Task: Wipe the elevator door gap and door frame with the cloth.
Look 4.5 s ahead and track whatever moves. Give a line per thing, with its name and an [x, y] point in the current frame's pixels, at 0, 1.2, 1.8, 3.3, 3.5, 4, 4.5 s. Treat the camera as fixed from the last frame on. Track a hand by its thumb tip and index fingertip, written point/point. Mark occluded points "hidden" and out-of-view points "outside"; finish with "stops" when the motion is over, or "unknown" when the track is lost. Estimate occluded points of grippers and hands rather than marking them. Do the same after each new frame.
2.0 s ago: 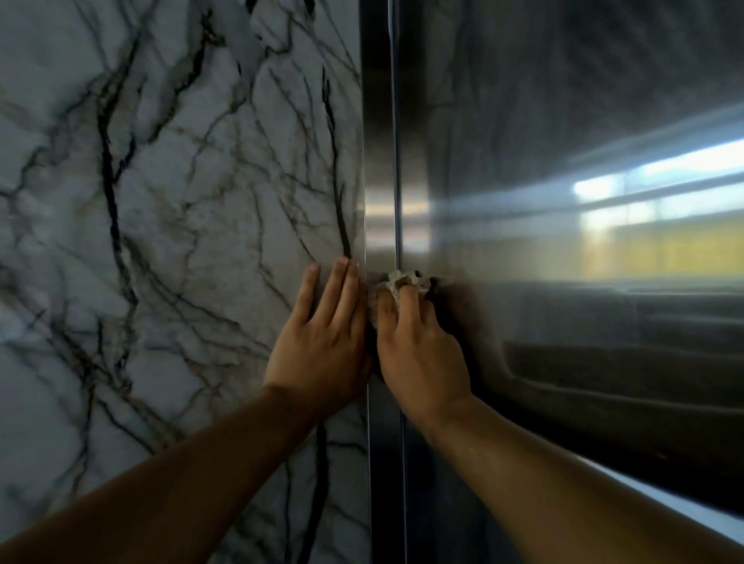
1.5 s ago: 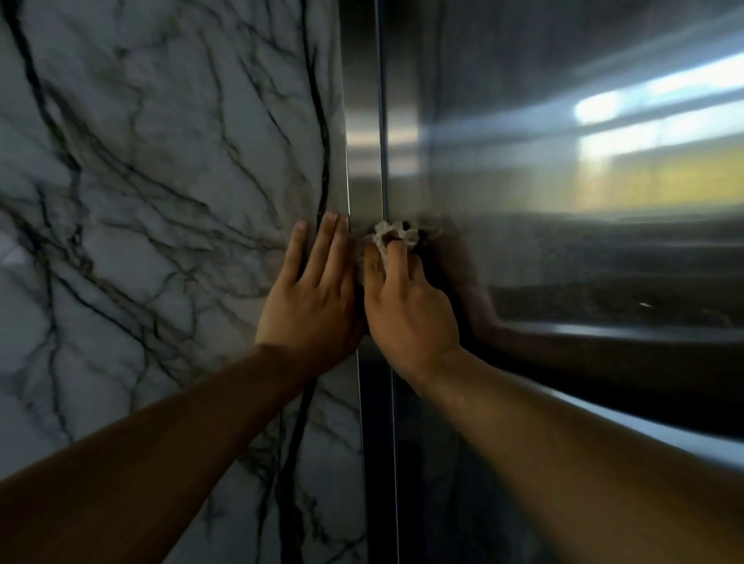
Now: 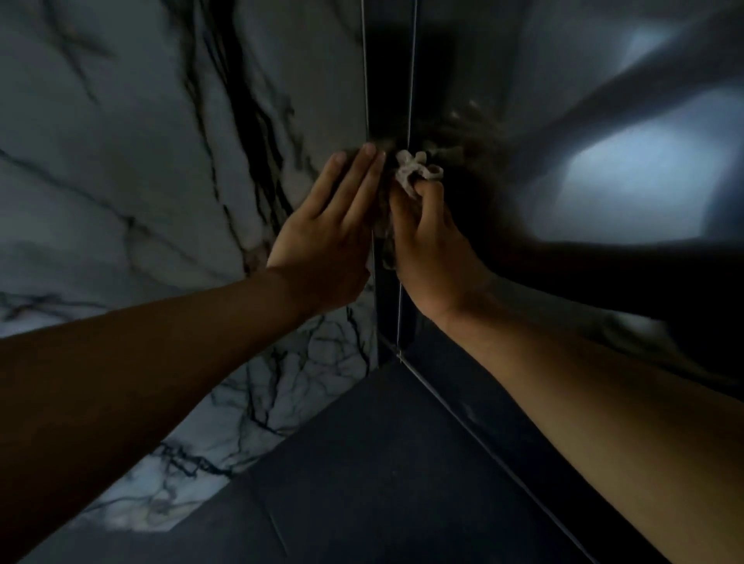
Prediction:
crumpled off-white cloth: [414, 177] [393, 387] hidden hidden hidden hidden hidden
left hand: [374, 254]/[388, 172] [325, 424]/[325, 372] unknown
right hand: [391, 199]/[401, 180] [389, 412]/[389, 363] unknown

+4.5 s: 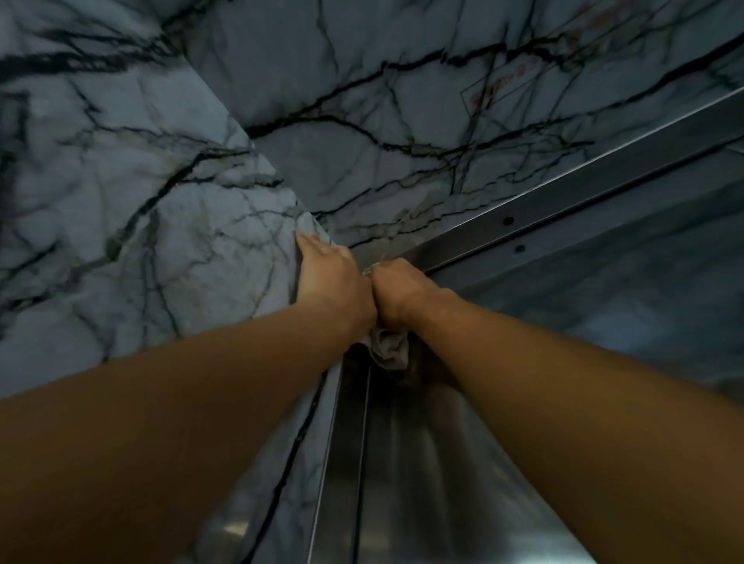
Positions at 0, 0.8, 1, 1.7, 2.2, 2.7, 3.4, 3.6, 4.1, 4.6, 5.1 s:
crumpled off-white cloth: [388, 343] [397, 347] [397, 346] [394, 307] [401, 314] [428, 286] [594, 200] [699, 162] outside outside outside
left hand: [362, 291]/[344, 249] [379, 320]/[357, 271] [387, 329]/[369, 281] [383, 320]/[353, 263] [385, 324]/[361, 266] [391, 319]/[357, 277] [601, 224]/[543, 241] [704, 192]/[635, 214] outside outside outside
right hand: [372, 304]/[371, 293] [369, 307]/[378, 276] [378, 307]/[378, 277] [369, 288]/[372, 277] [371, 301]/[367, 285] [428, 278]/[412, 254] [609, 206]/[572, 186] [720, 169]/[673, 136] outside outside outside

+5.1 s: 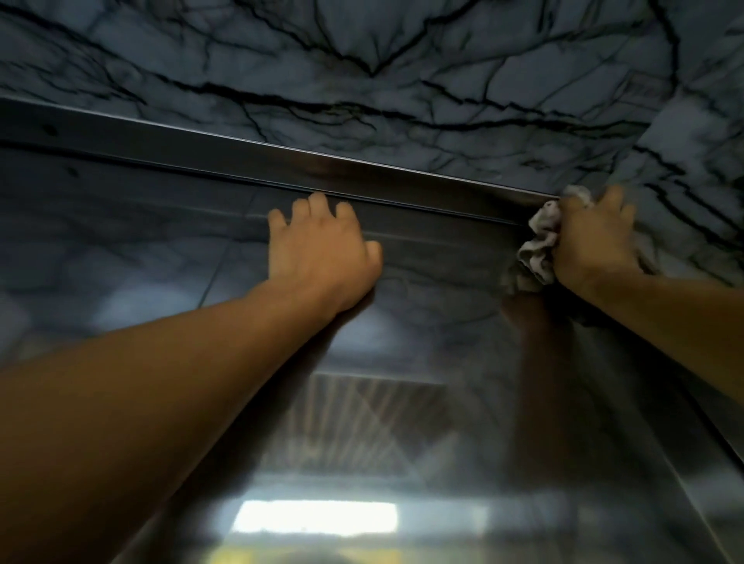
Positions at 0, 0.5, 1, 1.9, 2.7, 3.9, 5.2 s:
crumpled off-white cloth: [546, 235] [353, 152] [219, 176] [202, 202] [188, 245] [124, 394] hidden
left hand: [364, 239]/[333, 226] [233, 229]/[212, 213] [153, 234]/[160, 212] [148, 242]/[153, 218] [113, 268]/[95, 260] outside unknown
right hand: [564, 240]/[571, 205] [383, 132]/[402, 107] [236, 149]/[244, 128] [206, 177]/[240, 170] [186, 194]/[211, 206] [90, 332]/[138, 318] unknown

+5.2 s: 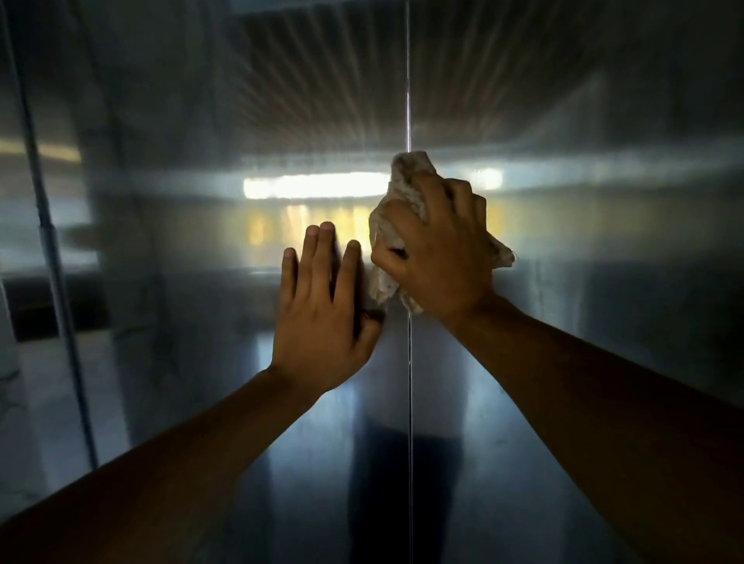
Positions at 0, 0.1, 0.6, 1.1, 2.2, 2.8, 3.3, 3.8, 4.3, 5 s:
crumpled off-white cloth: [403, 221] [403, 225] [408, 320] [410, 412] outside outside outside outside outside outside
left hand: [371, 309]/[350, 243] [372, 319]/[351, 253] [380, 381]/[360, 324] [370, 468]/[360, 414] outside outside outside outside outside outside
right hand: [384, 237]/[392, 209] [385, 242]/[393, 214] [387, 345]/[393, 316] [389, 434]/[394, 406] outside outside outside outside outside outside

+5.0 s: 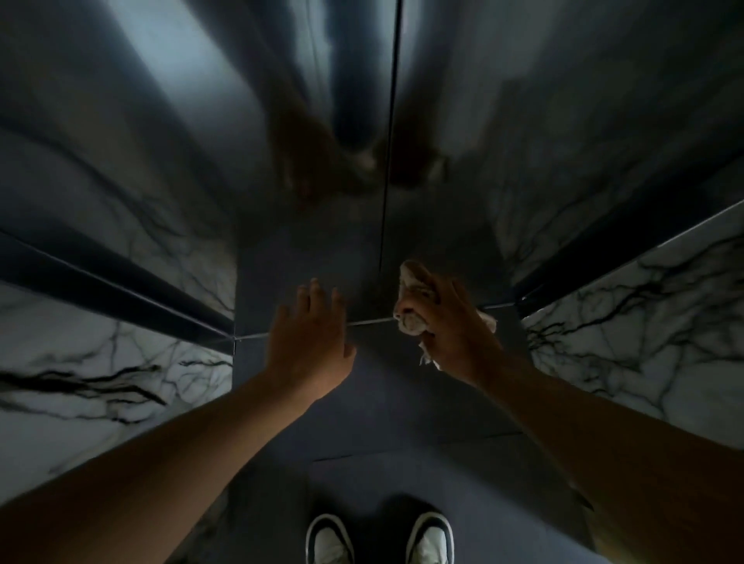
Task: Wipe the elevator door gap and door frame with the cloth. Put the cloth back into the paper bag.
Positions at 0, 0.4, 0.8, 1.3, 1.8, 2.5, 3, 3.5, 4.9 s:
crumpled off-white cloth: [418, 305] outside hidden hidden hidden hidden hidden hidden outside
left hand: [349, 339]/[334, 285] [365, 140]/outside unknown
right hand: [427, 337]/[401, 310] [615, 16]/outside unknown

